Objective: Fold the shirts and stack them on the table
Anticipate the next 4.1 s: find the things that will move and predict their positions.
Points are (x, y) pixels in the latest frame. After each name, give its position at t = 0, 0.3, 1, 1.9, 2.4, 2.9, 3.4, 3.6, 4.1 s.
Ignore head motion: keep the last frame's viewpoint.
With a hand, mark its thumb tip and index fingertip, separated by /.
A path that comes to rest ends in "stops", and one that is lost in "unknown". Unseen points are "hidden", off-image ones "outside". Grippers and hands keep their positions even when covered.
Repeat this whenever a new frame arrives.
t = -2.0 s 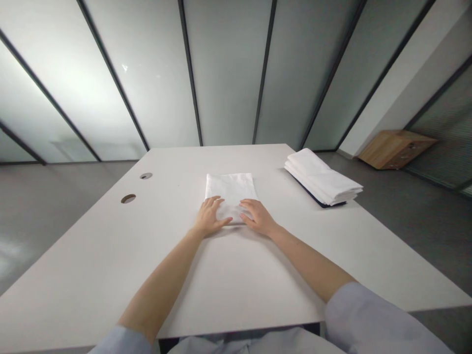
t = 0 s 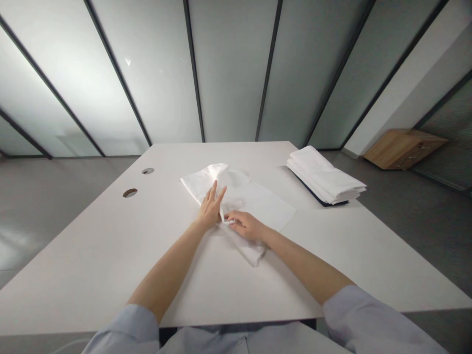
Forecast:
white shirt: (237, 205) (237, 210) (237, 196) (230, 205) (235, 207) (200, 201) (185, 195) (157, 188) (134, 209)
left hand: (222, 209)/(225, 189) (221, 215)/(227, 206) (190, 194)/(187, 192) (190, 196)/(186, 189) (236, 218)/(224, 209) (218, 200)/(212, 185) (182, 184)/(187, 180) (123, 175)/(114, 168) (167, 197)/(162, 198)
right hand: (232, 223)/(226, 222) (248, 204)/(243, 200) (270, 200)/(272, 196) (245, 209)/(241, 207) (256, 206)/(258, 198) (231, 227)/(226, 225) (263, 195)/(261, 202) (262, 197)/(259, 203) (257, 200)/(257, 207)

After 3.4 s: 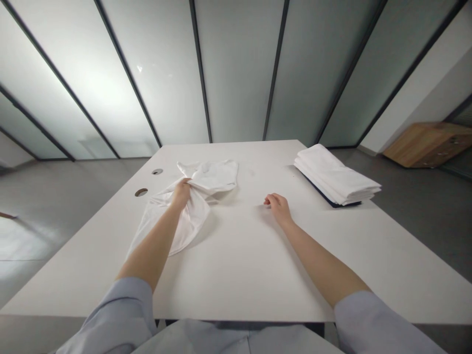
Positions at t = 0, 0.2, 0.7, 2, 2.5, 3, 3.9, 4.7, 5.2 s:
white shirt: (190, 195) (165, 187) (144, 207) (134, 212) stops
white shirt: (336, 171) (336, 171) (336, 171) (330, 163) (254, 185) (243, 193) (251, 210) (251, 218) (252, 204)
left hand: (188, 184)/(193, 180) (134, 176)/(126, 169) (175, 196)/(169, 197) (224, 207)/(220, 198) (239, 216)/(238, 198) (230, 210)/(233, 204) (231, 209)/(226, 199) (234, 213)/(238, 207) (209, 199)/(208, 195)
right hand: (268, 195)/(266, 202) (266, 196)/(264, 203) (262, 200)/(261, 206) (344, 167)/(344, 161) (260, 203)/(262, 196) (259, 202)/(259, 206) (275, 202)/(280, 194) (259, 197)/(251, 195) (289, 189)/(291, 188)

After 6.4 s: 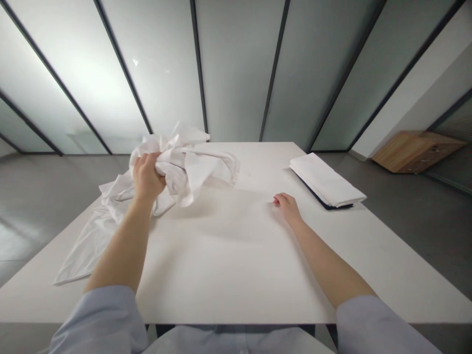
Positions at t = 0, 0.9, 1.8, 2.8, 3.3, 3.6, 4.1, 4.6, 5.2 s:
white shirt: (184, 165) (146, 190) (146, 190) (143, 190) stops
white shirt: (327, 179) (327, 179) (321, 177) (242, 195) (244, 195) (244, 198) (241, 202) (247, 204) (245, 209)
left hand: (167, 170)/(163, 157) (219, 204)/(221, 201) (219, 202)/(221, 200) (193, 190)/(177, 182) (237, 218)/(238, 205) (219, 192)/(224, 197) (214, 196)/(207, 185) (226, 207)/(220, 195) (222, 214)/(234, 207)
right hand: (276, 196)/(274, 201) (274, 198)/(273, 202) (343, 191)/(349, 190) (251, 209)/(253, 200) (259, 201)/(257, 198) (275, 192)/(273, 200) (263, 204)/(265, 200) (283, 196)/(282, 194) (254, 202)/(247, 201)

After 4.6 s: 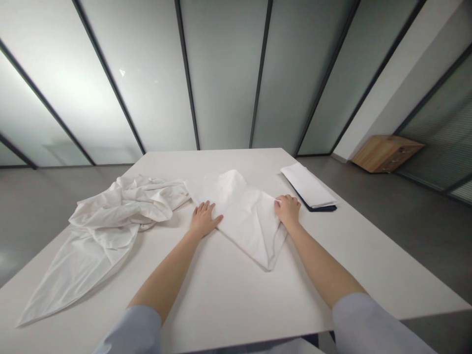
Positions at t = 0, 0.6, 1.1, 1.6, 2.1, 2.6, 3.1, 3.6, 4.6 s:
white shirt: (242, 211) (240, 217) (245, 207) (239, 217) (243, 220) (166, 179) (137, 206) (130, 206) (130, 206)
white shirt: (308, 184) (308, 184) (308, 184) (308, 184) (308, 184) (308, 184) (308, 184) (308, 184) (239, 202)
left hand: (220, 216)/(214, 204) (217, 224)/(228, 215) (191, 206)/(195, 199) (230, 221)/(224, 197) (235, 220)/(233, 211) (156, 177)/(152, 167) (152, 205)/(134, 191) (217, 212)/(219, 208) (233, 227)/(229, 205)
right hand: (276, 201)/(275, 200) (249, 209)/(242, 209) (275, 200)/(273, 199) (245, 210)/(243, 207) (258, 200)/(258, 208) (272, 198)/(269, 204) (270, 199)/(268, 206) (282, 194)/(280, 195) (242, 212)/(239, 207)

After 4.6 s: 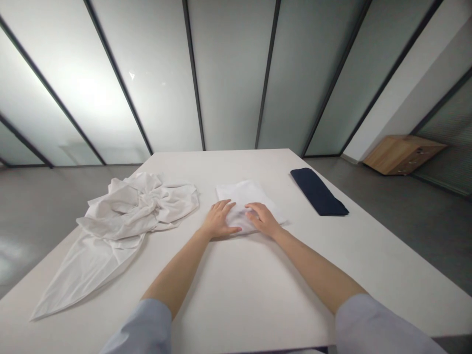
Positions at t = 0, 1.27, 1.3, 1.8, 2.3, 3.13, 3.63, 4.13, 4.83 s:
white shirt: (245, 205) (234, 206) (234, 207) (241, 213) (240, 212) (238, 203) (247, 218) (225, 189) (152, 204)
right hand: (248, 215)/(245, 209) (248, 219)/(246, 210) (248, 218)/(246, 210) (261, 208)/(260, 204) (257, 206)/(254, 202) (273, 204)/(276, 201) (244, 215)/(245, 222) (277, 196)/(272, 204) (266, 200)/(265, 208)

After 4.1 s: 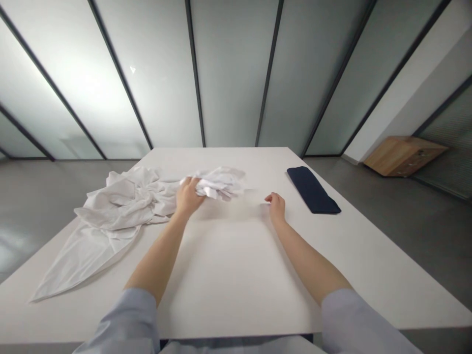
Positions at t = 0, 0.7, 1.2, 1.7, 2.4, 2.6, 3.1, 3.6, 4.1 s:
white shirt: (218, 183) (144, 194) stops
navy shirt: (313, 191) (313, 191) (313, 191) (309, 187) (257, 186) (255, 189) (244, 191) (228, 198) (235, 199)
left hand: (207, 191)/(203, 182) (211, 198)/(211, 188) (218, 209)/(220, 202) (224, 212)/(228, 208) (195, 194)/(194, 192) (231, 212)/(233, 205) (241, 213)/(238, 205) (204, 198)/(197, 190) (225, 205)/(224, 204)
right hand: (272, 193)/(267, 201) (261, 197)/(259, 204) (275, 192)/(272, 195) (306, 198)/(313, 194) (257, 203)/(263, 196) (257, 202)/(261, 197) (253, 197)/(250, 201) (256, 201)/(253, 200) (248, 206)/(244, 203)

